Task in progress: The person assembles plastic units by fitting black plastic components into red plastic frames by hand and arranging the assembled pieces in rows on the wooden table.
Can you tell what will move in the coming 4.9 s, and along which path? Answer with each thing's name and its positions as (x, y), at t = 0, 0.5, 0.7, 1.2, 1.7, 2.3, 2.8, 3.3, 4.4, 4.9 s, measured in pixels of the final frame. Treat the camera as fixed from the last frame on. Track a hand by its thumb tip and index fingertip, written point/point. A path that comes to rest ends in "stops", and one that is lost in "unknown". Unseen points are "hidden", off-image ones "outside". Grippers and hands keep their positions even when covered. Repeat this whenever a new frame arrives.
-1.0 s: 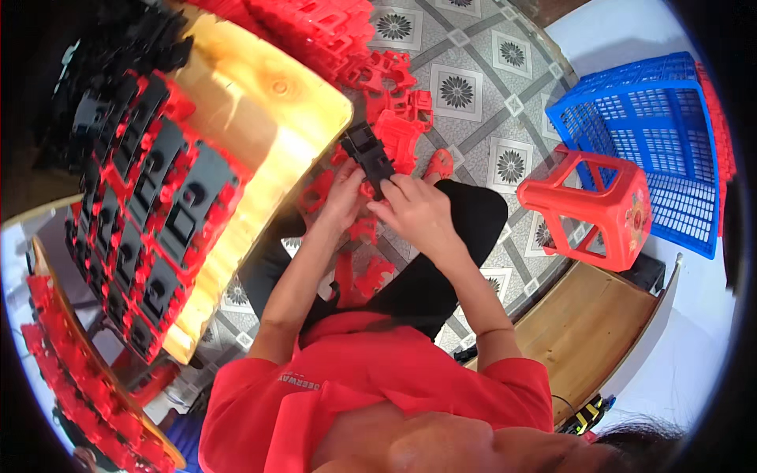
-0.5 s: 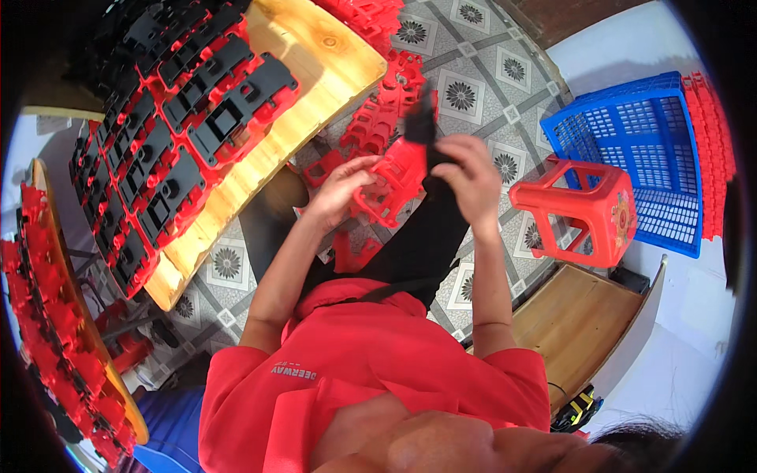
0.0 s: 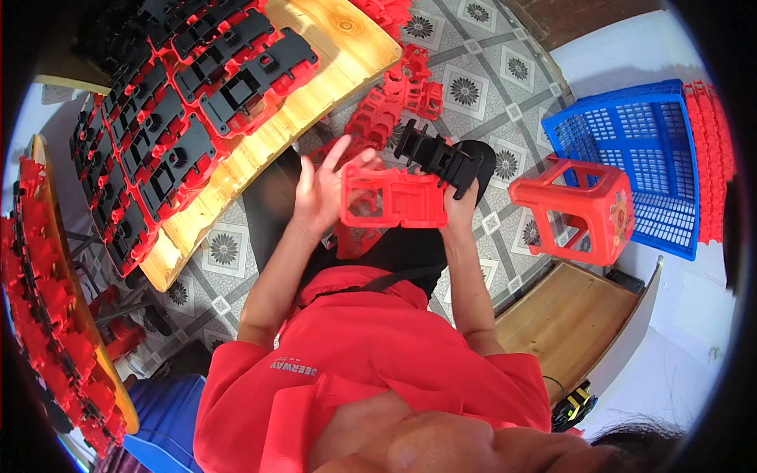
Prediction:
black plastic component: (438, 158) (419, 173) (421, 165) (401, 151) (388, 155) (389, 157) (382, 167) (389, 174) (497, 90) (445, 54)
red plastic frame: (394, 199) (365, 205) (355, 163) (366, 153) (364, 159) (362, 163) (360, 172) (374, 174) (484, 73) (428, 68)
left hand: (310, 155)/(351, 137) (295, 233)/(325, 188) (337, 211)/(317, 151) (363, 177)/(353, 133) (363, 183)/(354, 131) (356, 179)/(351, 124) (367, 182)/(349, 122) (374, 158)/(354, 116) (501, 98)/(460, 37) (509, 56)/(335, 49)
right hand: (445, 169)/(441, 157) (432, 171)/(418, 170) (427, 166)/(417, 161) (404, 189)/(414, 167) (391, 193)/(398, 169) (389, 198)/(397, 177) (401, 170)/(416, 141) (393, 154)/(396, 107) (488, 100)/(469, 87) (491, 79)/(454, 68)

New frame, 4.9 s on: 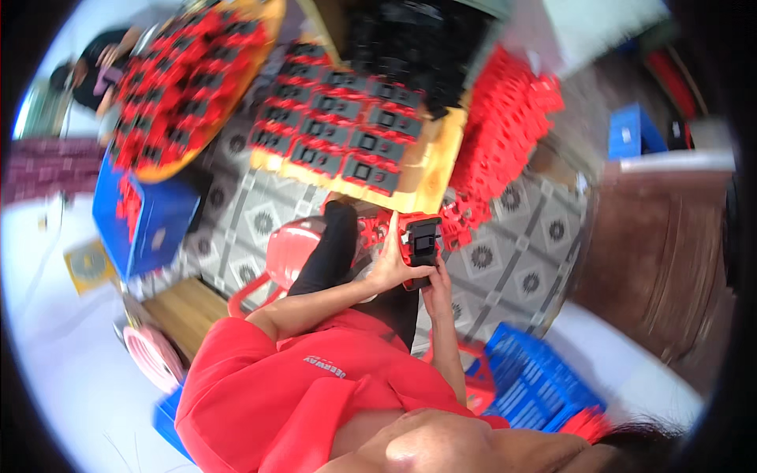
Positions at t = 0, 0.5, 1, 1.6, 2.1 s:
black plastic component: (422, 246) (371, 236) (343, 216) (352, 213) (353, 205)
red plastic frame: (410, 244) (361, 239) (338, 221) (349, 218) (352, 211)
left hand: (430, 271)/(389, 212) (378, 243)/(354, 230) (351, 212)/(339, 214) (365, 207)/(343, 212) (368, 195)/(342, 205)
right hand: (430, 269)/(432, 251) (396, 247)/(394, 239) (414, 158)/(436, 151) (416, 141)/(428, 137) (406, 149)/(440, 140)

